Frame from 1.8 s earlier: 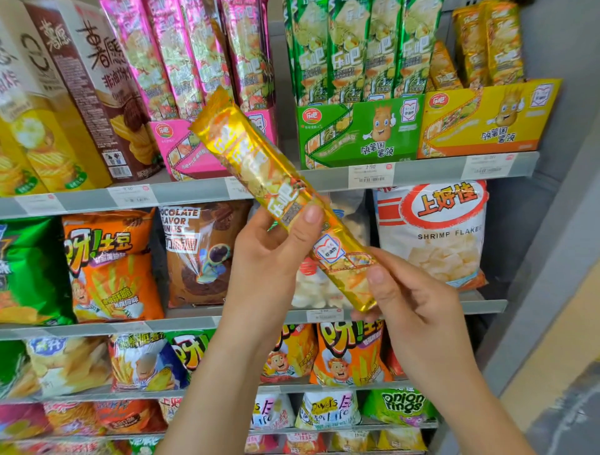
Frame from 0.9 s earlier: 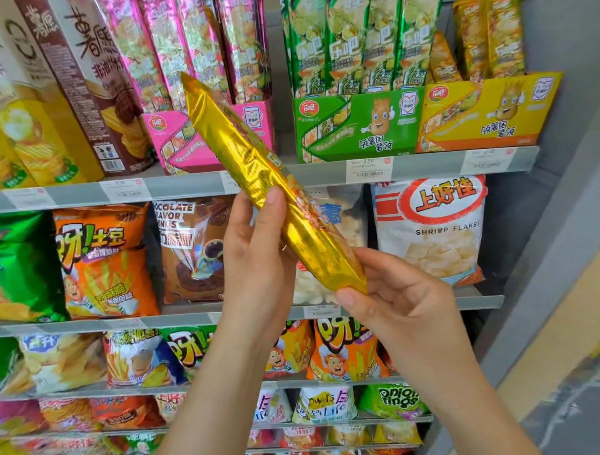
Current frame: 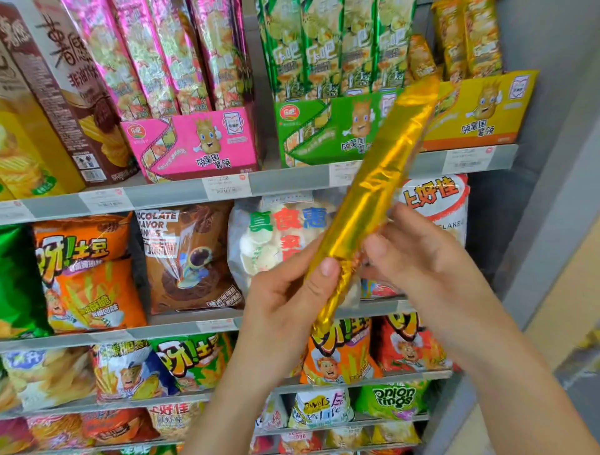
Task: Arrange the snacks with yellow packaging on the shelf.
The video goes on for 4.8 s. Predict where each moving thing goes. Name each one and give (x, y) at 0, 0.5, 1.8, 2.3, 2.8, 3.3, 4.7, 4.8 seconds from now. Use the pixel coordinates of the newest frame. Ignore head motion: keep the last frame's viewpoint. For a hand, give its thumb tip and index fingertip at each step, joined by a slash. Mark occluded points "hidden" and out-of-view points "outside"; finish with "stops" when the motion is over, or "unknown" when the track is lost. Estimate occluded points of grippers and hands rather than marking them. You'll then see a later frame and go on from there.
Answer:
yellow snack pack: (373, 195) (398, 206) outside outside (595, 116) outside (496, 156) (531, 149)
yellow snack pack: (453, 42) (453, 42) (453, 42) (453, 42) (453, 42) outside outside outside
left hand: (335, 257)/(358, 249) (354, 277)/(360, 238) outside (459, 1)/outside (428, 34)/(413, 39) outside outside outside
right hand: (360, 238)/(349, 210) (399, 180)/(397, 175) outside outside/(557, 87) (568, 180)/(583, 124) outside (482, 188)/(484, 153) (525, 184)/(516, 155)

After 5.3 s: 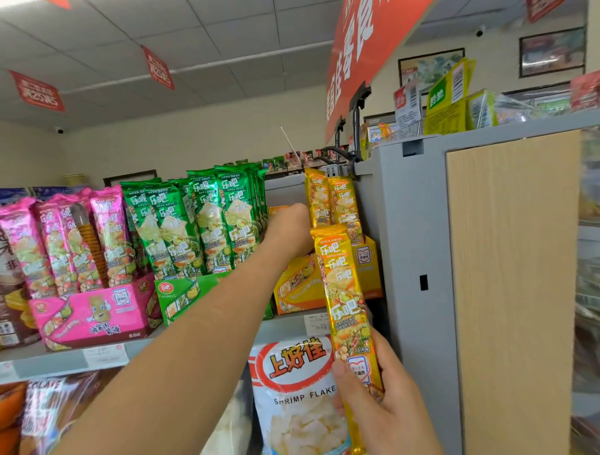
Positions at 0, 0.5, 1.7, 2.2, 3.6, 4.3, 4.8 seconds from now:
yellow snack pack: (347, 324) (355, 333) (285, 340) (268, 320) (234, 294) (269, 303) (254, 158)
left hand: (299, 234)/(301, 238) (305, 237)/(314, 239) (262, 216)/(274, 234) (269, 250)/(252, 234) (269, 316)/(273, 280) (276, 293)/(283, 274) (279, 190)/(248, 149)
right hand: (342, 373)/(346, 328) (343, 368)/(354, 325) (317, 399)/(320, 336) (303, 380)/(315, 323) (270, 397)/(271, 356) (314, 410)/(330, 361) (311, 286)/(335, 238)

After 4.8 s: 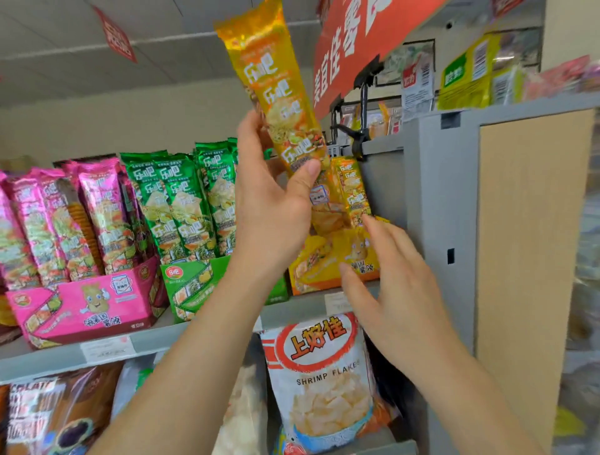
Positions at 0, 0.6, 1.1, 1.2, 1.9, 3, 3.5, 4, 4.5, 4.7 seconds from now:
yellow snack pack: (291, 127) (329, 203) (324, 207) (330, 201) stops
yellow snack pack: (288, 203) (288, 203) (299, 193) (301, 191) (316, 177) (152, 349) outside (69, 447) (62, 446) (47, 443)
left hand: (308, 164)/(275, 119) (335, 196)/(320, 204) (306, 202)/(303, 205) (312, 206)/(313, 210) (317, 180)/(304, 169) (108, 303)/(123, 303) outside (33, 365)/(56, 356) (16, 366)/(31, 333) (80, 386)/(80, 381)
right hand: (340, 264)/(361, 215) (333, 267)/(333, 236) (336, 276)/(339, 232) (336, 275)/(336, 233) (308, 245)/(329, 234) (199, 407)/(198, 359) outside/(129, 440) outside/(164, 414) outside/(159, 412) outside/(162, 410)

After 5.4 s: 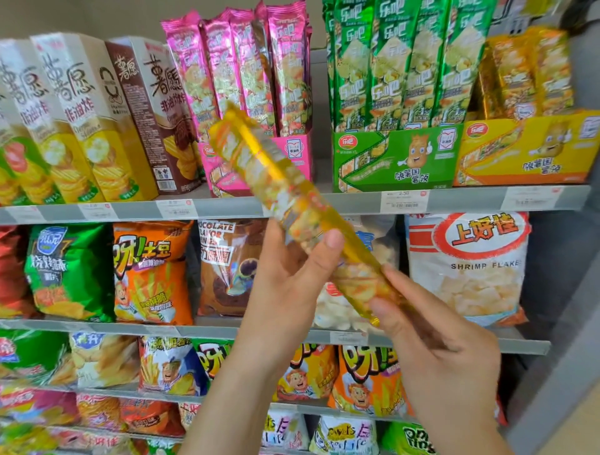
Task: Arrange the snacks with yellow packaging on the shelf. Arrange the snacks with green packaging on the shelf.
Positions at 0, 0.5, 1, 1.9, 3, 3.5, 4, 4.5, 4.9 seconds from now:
yellow snack pack: (305, 214) (353, 212) (343, 151) (543, 149) (507, 39) (481, 76) (476, 73) stops
green snack pack: (461, 58) (461, 58) (461, 58) (461, 58) (461, 58) (461, 58) (454, 63) (447, 68) (456, 60)
left hand: (341, 236)/(331, 217) (385, 277)/(353, 224) (405, 267)/(376, 225) (554, 249)/(528, 211) (491, 75)/(486, 56) (479, 99)/(473, 107) outside (435, 18)/outside (435, 34)/outside
right hand: (376, 302)/(395, 253) (423, 288)/(404, 288) (420, 294)/(401, 298) (510, 305)/(544, 246) (523, 160)/(528, 149) (526, 152)/(524, 139) (554, 120)/(538, 96) (442, 76)/(456, 61) (441, 68)/(474, 46)

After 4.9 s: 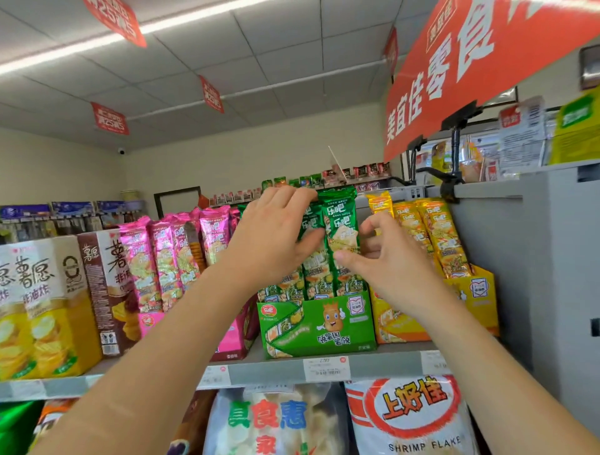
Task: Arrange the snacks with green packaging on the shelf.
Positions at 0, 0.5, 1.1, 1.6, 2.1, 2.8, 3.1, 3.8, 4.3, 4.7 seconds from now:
green snack pack: (343, 244) (383, 175) (362, 375) (315, 417) outside (271, 418) (256, 407) (249, 380) (218, 371) (228, 388)
left hand: (321, 228)/(311, 195) (309, 221)/(311, 183) (310, 292)/(319, 311) (254, 310)/(267, 313) (202, 342)/(227, 360) (278, 405)/(277, 374) (244, 394)/(246, 392) (274, 430)/(279, 401) (257, 448)/(261, 420) (218, 428)/(253, 392)
right hand: (332, 251)/(354, 234) (375, 162)/(386, 140) (359, 368)/(356, 311) outside outside/(288, 454) outside/(273, 448) (320, 453)/outside outside/(277, 452) outside/(280, 446) outside

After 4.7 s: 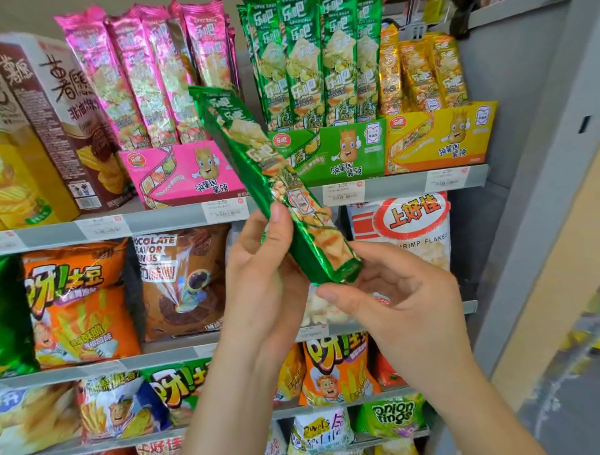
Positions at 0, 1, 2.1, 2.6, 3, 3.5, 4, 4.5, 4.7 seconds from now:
green snack pack: (278, 188) (389, 135) outside (368, 69) (371, 73) stops
green snack pack: hidden hidden hidden hidden hidden (380, 47) outside (554, 73) (530, 128)
left hand: (288, 208)/(297, 197) (426, 193)/(406, 162) (359, 121)/(354, 109) (357, 66)/(369, 35) (376, 10)/outside (379, 17)/(361, 4) (385, 8)/outside outside (534, 5)/(514, 67)
right hand: (318, 291)/(326, 250) (473, 208)/(466, 129) outside outside (409, 14)/outside (368, 15)/outside outside (561, 15)/outside (526, 77)/(535, 40)

